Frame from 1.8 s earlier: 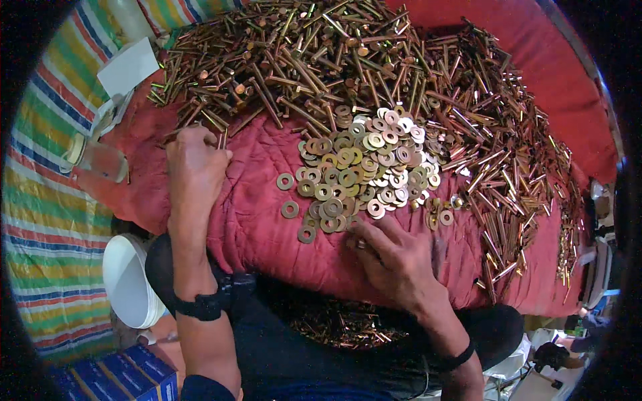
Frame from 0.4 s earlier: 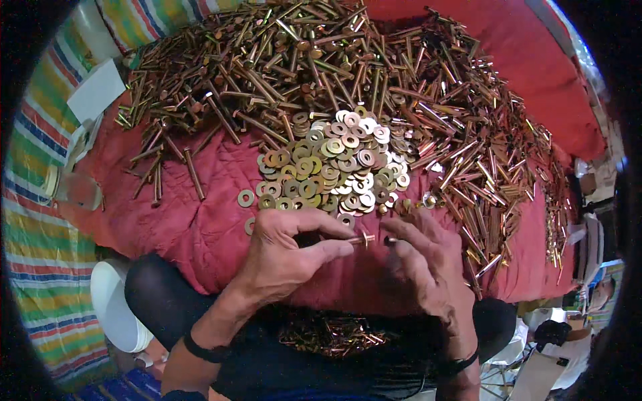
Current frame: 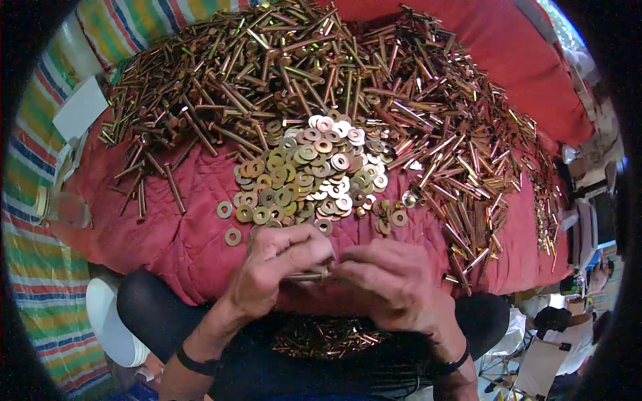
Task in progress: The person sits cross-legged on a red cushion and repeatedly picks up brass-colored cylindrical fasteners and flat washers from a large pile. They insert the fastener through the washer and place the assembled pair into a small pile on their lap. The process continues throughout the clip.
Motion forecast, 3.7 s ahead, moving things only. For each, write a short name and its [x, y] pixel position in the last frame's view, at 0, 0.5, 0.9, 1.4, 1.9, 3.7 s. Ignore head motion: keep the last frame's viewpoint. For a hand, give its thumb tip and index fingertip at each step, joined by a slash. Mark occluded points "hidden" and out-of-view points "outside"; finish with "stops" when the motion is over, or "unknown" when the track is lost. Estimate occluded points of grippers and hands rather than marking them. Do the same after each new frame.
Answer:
long brass bolt: [304, 276] [359, 266] [345, 219] [353, 241] [349, 249] [358, 269]
small brass cone nut: hidden hidden hidden hidden [376, 246] [371, 268]
left hand: [320, 241]/[336, 255] [353, 270]/[359, 258] [342, 236]/[343, 216] [342, 255]/[349, 233] [340, 255]/[343, 252] [348, 277]/[350, 271]
right hand: [357, 296]/[337, 268] [407, 215]/[408, 200] [400, 210]/[402, 199] [405, 216]/[404, 198] [379, 260]/[376, 235] [367, 285]/[371, 252]

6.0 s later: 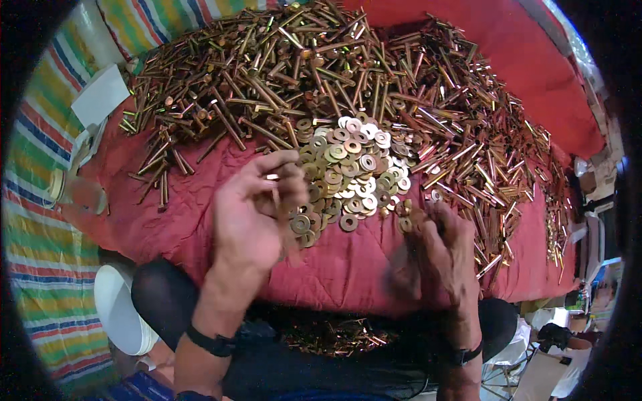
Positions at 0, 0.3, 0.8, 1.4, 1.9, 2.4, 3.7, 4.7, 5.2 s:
long brass bolt: [284, 221] [335, 220] [352, 217] [374, 241] [404, 250] [387, 244] [378, 235] [380, 236] [383, 247]
flat brass washer: [405, 225] [364, 245] [370, 246] [384, 238] [384, 254] [363, 252] hidden hidden hidden
brass sleeve tube: hidden [393, 234] [400, 233] [425, 231] [444, 228] [442, 218] hidden hidden hidden
small brass cone nut: hidden hidden hidden hidden hidden hidden hidden [396, 209] [405, 234]
left hand: [260, 178]/[289, 156] [306, 186]/[308, 164] [333, 197]/[337, 168] [355, 254]/[360, 239] [380, 256]/[381, 255] [353, 250]/[358, 248] [355, 237]/[355, 238] [367, 241]/[364, 241] [362, 249]/[361, 253]
right hand: [421, 222]/[425, 219] [372, 247]/[363, 250] [385, 240]/[371, 245] [378, 255]/[382, 237] [476, 203]/[448, 204] [430, 211]/[447, 189] [449, 202]/[447, 197] [412, 239]/[407, 209] [407, 244]/[403, 223]

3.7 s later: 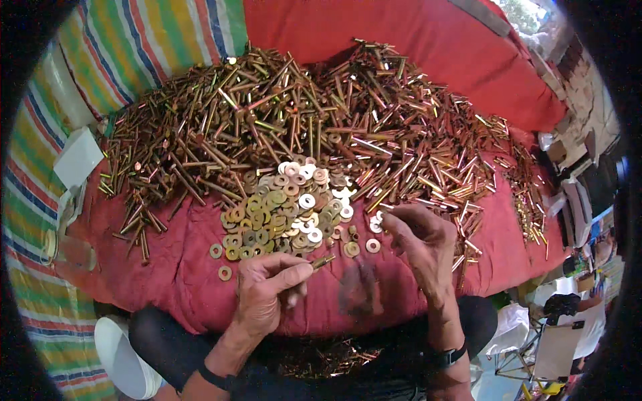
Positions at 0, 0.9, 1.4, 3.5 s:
long brass bolt: [320, 264] [324, 265] [328, 274] [330, 285]
small brass cone nut: hidden [347, 236] [346, 258] hidden
left hand: [304, 268]/[306, 268] [315, 270]/[315, 270] [311, 277]/[313, 281] [318, 286]/[319, 287]
right hand: [389, 221]/[389, 216] [367, 259]/[357, 233] [350, 267]/[344, 249] [342, 294]/[346, 270]

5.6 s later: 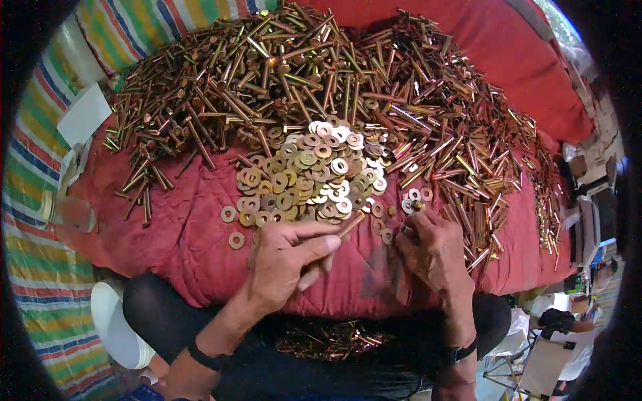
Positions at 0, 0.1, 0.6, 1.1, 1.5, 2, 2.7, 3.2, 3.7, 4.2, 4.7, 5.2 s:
long brass bolt: [349, 227] [354, 234] [363, 247] [385, 265] [371, 254] [358, 250] [367, 256] [349, 246] [347, 273] [363, 267] stops
flat brass washer: hidden hidden hidden [376, 268] [359, 260] hidden hidden hidden hidden hidden hidden hidden
brass sleeve tube: [406, 231] [422, 227] [395, 268] [433, 239] [413, 237] hidden hidden hidden hidden hidden hidden hidden
small brass cone nut: hidden hidden hidden hidden hidden hidden hidden [378, 226] [367, 268] [378, 264] hidden hidden
left hand: [333, 235]/[343, 233] [342, 246]/[348, 244] [346, 267]/[351, 253] [369, 279]/[371, 268] [346, 259]/[353, 257] [353, 267]/[360, 243] [357, 269]/[358, 248] [335, 253]/[344, 250] [341, 266]/[340, 284] [353, 279]/[351, 269] stops
right hand: [405, 233]/[411, 223] [412, 236]/[413, 223] [382, 257]/[378, 240] [467, 200]/[429, 207] [400, 215]/[397, 213] [394, 220]/[392, 209] [371, 217]/[377, 202] [380, 244]/[377, 229] [368, 280]/[370, 262] [377, 253]/[386, 269] [373, 274]/[375, 260] [373, 283]/[379, 262]

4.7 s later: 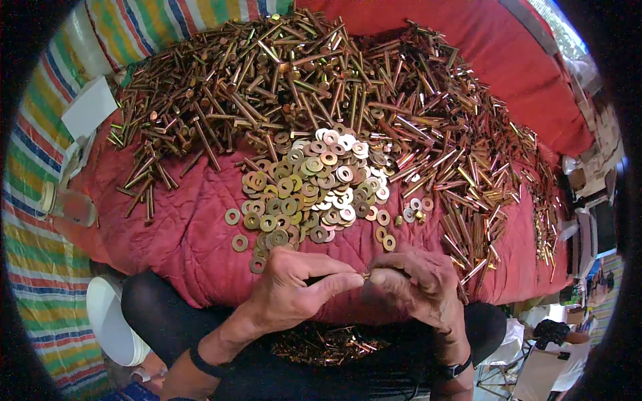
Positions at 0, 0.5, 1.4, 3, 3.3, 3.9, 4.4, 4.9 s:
long brass bolt: hidden hidden hidden hidden hidden [308, 187] [330, 233] [358, 250]
brass sleeve tube: hidden hidden hidden hidden hidden [409, 228] [404, 244] [396, 256]
left hand: [356, 281]/[357, 273] [354, 280]/[356, 274] [358, 288]/[359, 286] [225, 169]/[228, 159] [219, 156]/[200, 140] [299, 212]/[310, 197] [342, 246]/[334, 230] [351, 259]/[353, 248]
right hand: [373, 280]/[376, 267] [373, 289]/[379, 269] [370, 298]/[381, 274] [386, 221]/[390, 209] [392, 220]/[396, 213] [389, 237]/[388, 231] [383, 240]/[384, 239] [373, 256]/[383, 254]

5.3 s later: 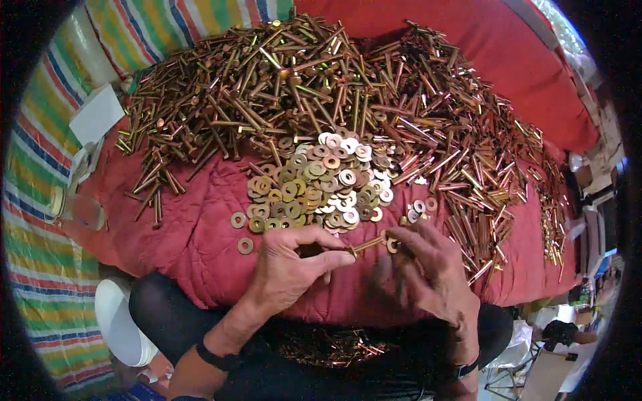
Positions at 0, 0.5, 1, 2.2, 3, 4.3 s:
long brass bolt: [363, 247] [361, 271] [335, 295] [361, 268] [372, 273] [370, 280]
flat brass washer: [351, 253] [349, 272] hidden hidden hidden hidden
brass sleeve tube: [403, 251] [396, 270] hidden hidden hidden hidden
left hand: [347, 257]/[344, 254] [342, 279]/[339, 272] [340, 241]/[369, 259] [346, 268]/[345, 276] [363, 280]/[361, 272] [359, 277]/[363, 275]
right hand: [403, 263]/[393, 234] [386, 283]/[382, 263] [358, 316]/[344, 286] [385, 276]/[382, 253] [393, 260]/[390, 268] [370, 282]/[379, 266]

